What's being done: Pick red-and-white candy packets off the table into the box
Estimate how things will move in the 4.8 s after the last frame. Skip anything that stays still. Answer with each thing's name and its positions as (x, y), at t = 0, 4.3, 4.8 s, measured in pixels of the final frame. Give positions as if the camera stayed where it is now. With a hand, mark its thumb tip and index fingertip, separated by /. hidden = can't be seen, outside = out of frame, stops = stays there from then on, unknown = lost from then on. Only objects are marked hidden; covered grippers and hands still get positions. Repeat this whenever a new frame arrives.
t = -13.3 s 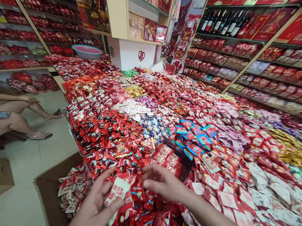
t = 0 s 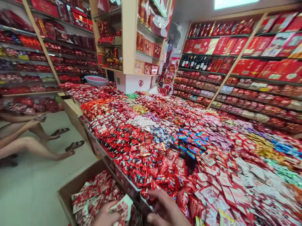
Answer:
right hand: (143, 220)/(142, 189) (176, 160)/(176, 162) (176, 158)/(174, 161)

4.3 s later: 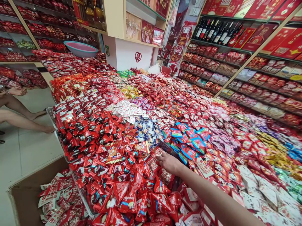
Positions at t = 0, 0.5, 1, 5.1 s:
bunch of red-and-white candy packets: hidden hidden (108, 213) (136, 197)
right hand: (161, 164)/(161, 165) (161, 161)/(158, 164) (133, 195)/(131, 177) (147, 196)/(143, 194)

